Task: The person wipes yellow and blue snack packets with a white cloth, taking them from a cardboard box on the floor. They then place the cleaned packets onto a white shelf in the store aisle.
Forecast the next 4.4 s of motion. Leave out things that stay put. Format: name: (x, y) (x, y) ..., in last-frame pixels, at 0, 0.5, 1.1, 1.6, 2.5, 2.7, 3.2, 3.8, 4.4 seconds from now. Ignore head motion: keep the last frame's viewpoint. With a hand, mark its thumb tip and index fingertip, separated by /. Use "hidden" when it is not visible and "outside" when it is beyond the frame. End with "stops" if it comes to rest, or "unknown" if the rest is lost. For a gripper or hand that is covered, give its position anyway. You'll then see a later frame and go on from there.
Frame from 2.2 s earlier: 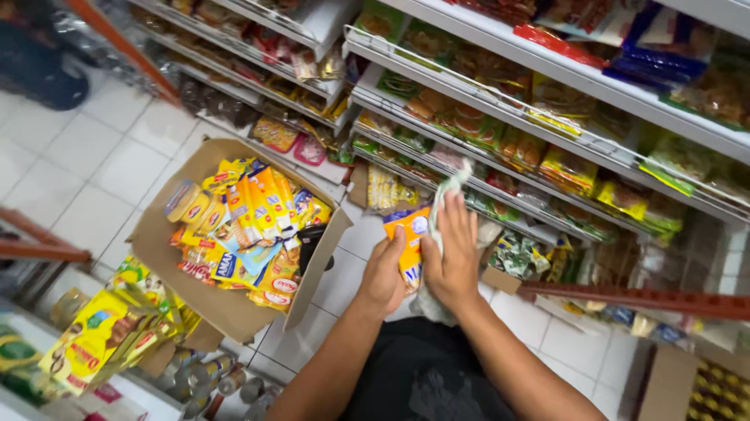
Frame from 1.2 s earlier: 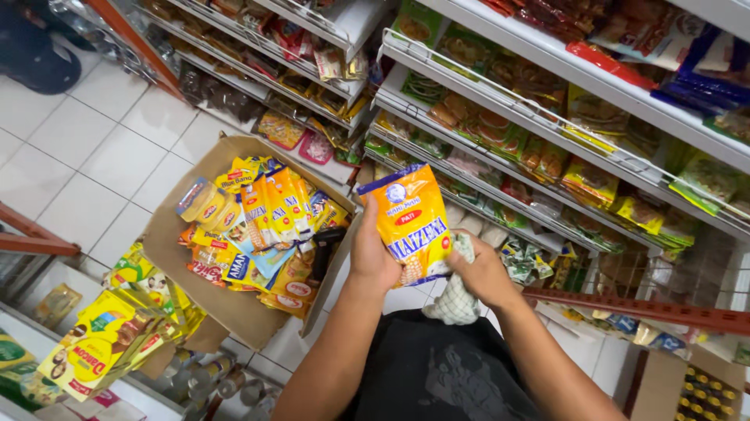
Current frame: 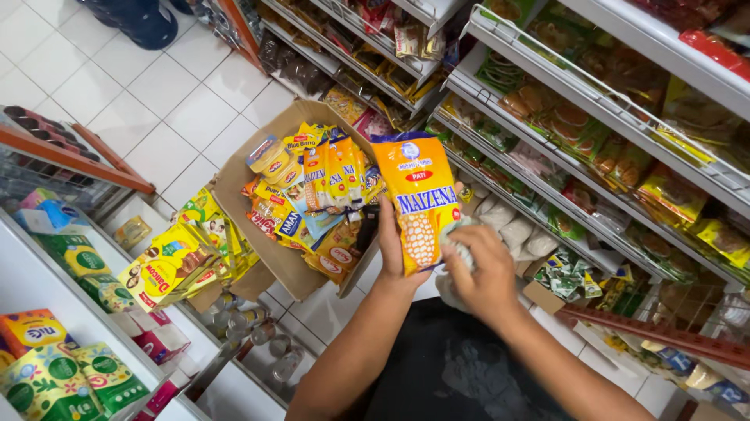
yellow and blue Maizena packet: (422, 201) (447, 205) (463, 211) (473, 225) (458, 238) (442, 218) (461, 255) (498, 292) (506, 381)
white and green checked cloth: (457, 260) (465, 277) (482, 268) (495, 254) (482, 238) (445, 244) (491, 276) (539, 275) (535, 397)
left hand: (378, 195)/(431, 173) (406, 202)/(456, 187) (422, 210)/(477, 207) (417, 212)/(481, 209) (409, 225)/(464, 204) (389, 212)/(440, 192) (416, 224)/(467, 219) (460, 272)/(498, 279) (477, 376)/(506, 361)
right hand: (444, 249)/(450, 239) (447, 263)/(451, 249) (466, 240)/(468, 227) (485, 229)/(488, 223) (476, 222)/(488, 180) (447, 271)/(451, 228) (502, 203)/(489, 198) (557, 232)/(542, 235) (532, 343)/(505, 339)

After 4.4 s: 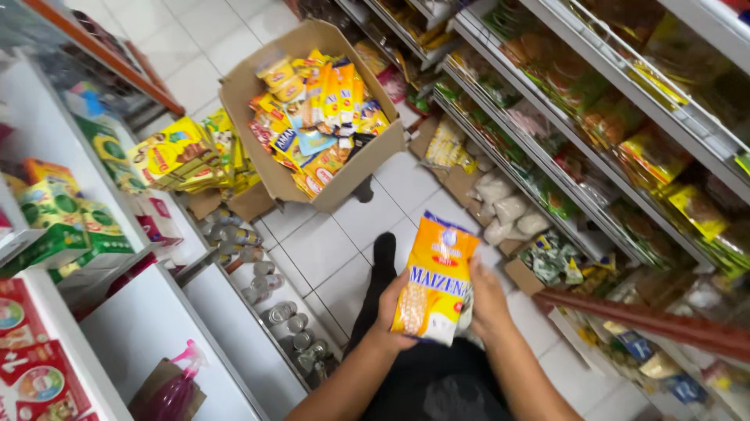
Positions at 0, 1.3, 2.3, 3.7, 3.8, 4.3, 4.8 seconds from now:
yellow and blue Maizena packet: (436, 280) (420, 333) (412, 340) (429, 321) (436, 302) (461, 257) (488, 206)
white and green checked cloth: (468, 306) (454, 360) (455, 341) (468, 316) (483, 291) (503, 234) (564, 196)
left hand: (409, 270)/(441, 263) (404, 320)/(427, 330) (401, 349)/(412, 340) (421, 324)/(431, 321) (426, 311)/(435, 306) (453, 261)/(462, 257) (478, 214)/(488, 211)
right hand: (474, 256)/(452, 254) (478, 328)/(467, 321) (464, 314)/(456, 312) (490, 287)/(474, 293) (491, 274)/(479, 271) (506, 218)/(498, 221) (619, 191)/(590, 193)

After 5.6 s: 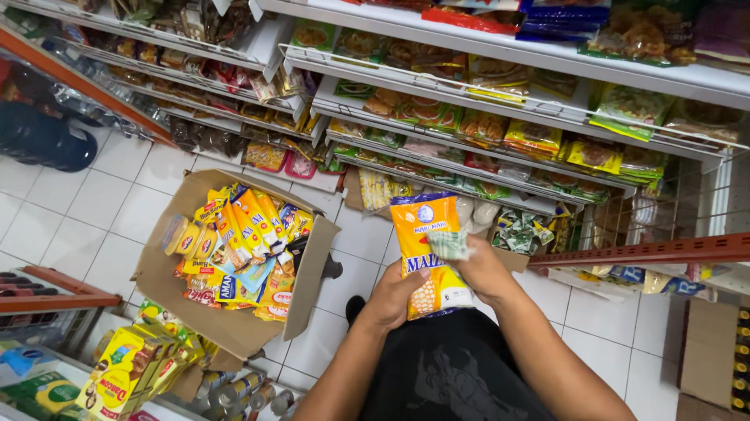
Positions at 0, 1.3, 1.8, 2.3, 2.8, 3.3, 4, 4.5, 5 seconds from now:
yellow and blue Maizena packet: (430, 255) (435, 261) (447, 276) (410, 265) (411, 269) (400, 251) (425, 244) (410, 249) (396, 238)
white and green checked cloth: (450, 246) (453, 271) (462, 241) (439, 297) (450, 314) (460, 281) (438, 259) (395, 272) (402, 278)
left hand: (427, 271)/(439, 256) (422, 270)/(440, 264) (447, 296)/(455, 282) (383, 257)/(395, 244) (355, 247)/(387, 227) (362, 237)/(410, 215) (394, 284)/(400, 228) (372, 247)/(410, 221) (362, 240)/(387, 214)
right hand: (438, 251)/(429, 242) (453, 270)/(443, 253) (462, 244)/(451, 234) (434, 284)/(425, 271) (440, 293)/(424, 275) (460, 264)/(462, 254) (402, 285)/(393, 229) (407, 269)/(393, 227) (381, 312)/(366, 276)

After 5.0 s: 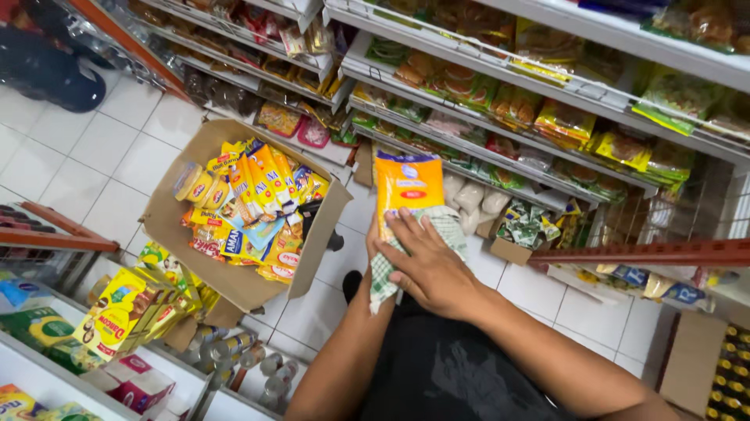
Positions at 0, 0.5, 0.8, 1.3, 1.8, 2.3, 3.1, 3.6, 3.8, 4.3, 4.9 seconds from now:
yellow and blue Maizena packet: (409, 210) (386, 226) (385, 236) (374, 255) (353, 239) (350, 250) (350, 225) (341, 217) (351, 240) (354, 236) (356, 234)
white and green checked cloth: (416, 246) (401, 257) (367, 217) (354, 226) (329, 231) (320, 216) (312, 259) (319, 254) (327, 197) (322, 195) (323, 203)
left hand: (375, 209)/(402, 186) (359, 220)/(388, 201) (354, 217)/(384, 198) (336, 220)/(365, 196) (297, 223)/(321, 189) (303, 215)/(335, 196) (300, 222)/(327, 201) (296, 258)/(296, 211) (312, 207)/(346, 187) (306, 199)/(352, 179) (313, 196)/(349, 174)
right hand: (391, 278)/(379, 241) (371, 298)/(355, 264) (375, 230)/(390, 181) (332, 241)/(327, 187) (304, 249)/(299, 195) (311, 235)/(316, 180) (301, 284)/(302, 221) (295, 296)/(288, 233) (327, 215)/(324, 160) (323, 212)/(323, 162) (327, 223)/(325, 172)

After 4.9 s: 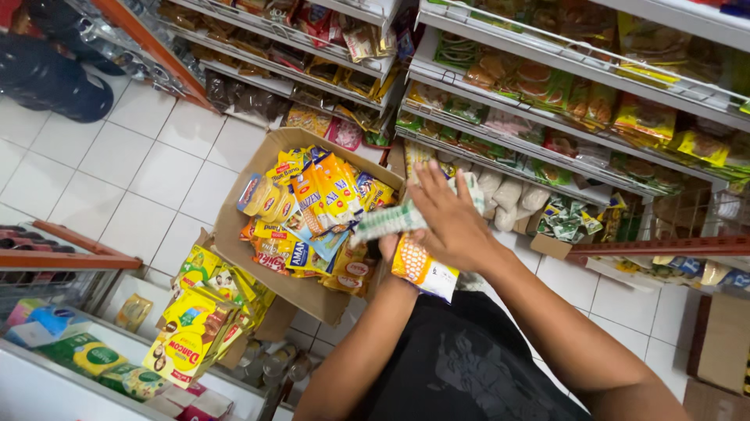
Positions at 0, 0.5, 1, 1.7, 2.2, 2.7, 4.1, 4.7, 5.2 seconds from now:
yellow and blue Maizena packet: (429, 246) (429, 245) (455, 232) (447, 239) (410, 239) (402, 239) (421, 266) (422, 264) (427, 267)
white and green checked cloth: (408, 216) (419, 213) (491, 197) (405, 217) (480, 221) (481, 226) (430, 237) (420, 238) (420, 230)
left hand: (385, 205)/(418, 181) (377, 206)/(421, 186) (453, 245)/(439, 183) (373, 196)/(398, 189) (372, 219)/(414, 202) (365, 211)/(404, 191) (396, 231)/(436, 213) (385, 228)/(425, 208) (396, 232)/(428, 207)
right hand: (412, 238)/(410, 183) (428, 223)/(437, 170) (495, 204)/(442, 186) (502, 196)/(441, 188) (511, 181)/(485, 161) (501, 212)/(482, 205) (428, 258)/(440, 201) (419, 260)/(428, 205) (416, 254)/(423, 196)

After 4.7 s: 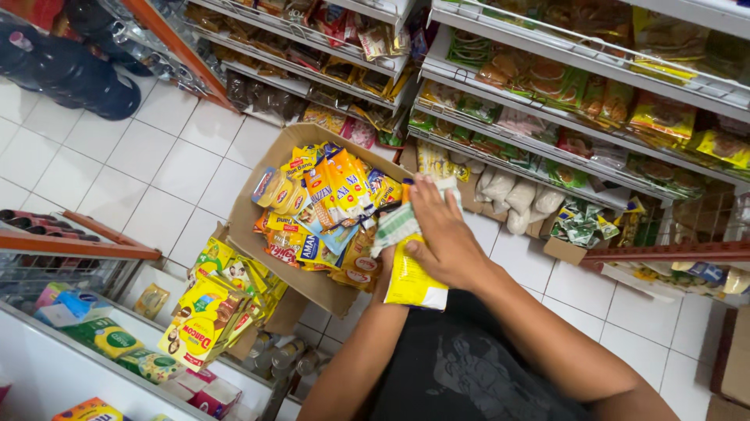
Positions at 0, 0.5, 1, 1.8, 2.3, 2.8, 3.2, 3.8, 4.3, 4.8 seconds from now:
yellow and blue Maizena packet: (416, 250) (419, 252) (414, 250) (410, 237) (423, 226) (447, 228) (419, 213) (405, 226) (433, 243) (585, 287)
white and green checked cloth: (408, 220) (408, 211) (407, 212) (398, 204) (447, 212) (476, 195) (400, 253) (404, 249) (427, 243) (592, 306)
left hand: (379, 213)/(420, 194) (388, 216)/(422, 193) (379, 222)/(404, 194) (369, 206)/(411, 182) (418, 218)/(391, 169) (459, 230)/(423, 172) (384, 190)/(422, 176) (356, 212)/(395, 192) (394, 209)/(445, 197) (616, 285)/(613, 234)
right hand: (406, 242)/(416, 187) (403, 235)/(411, 178) (389, 252)/(391, 191) (408, 216)/(409, 169) (448, 225)/(410, 218) (488, 206)/(430, 199) (418, 282)/(417, 215) (387, 307)/(387, 233) (448, 238)/(454, 202) (594, 293)/(542, 259)

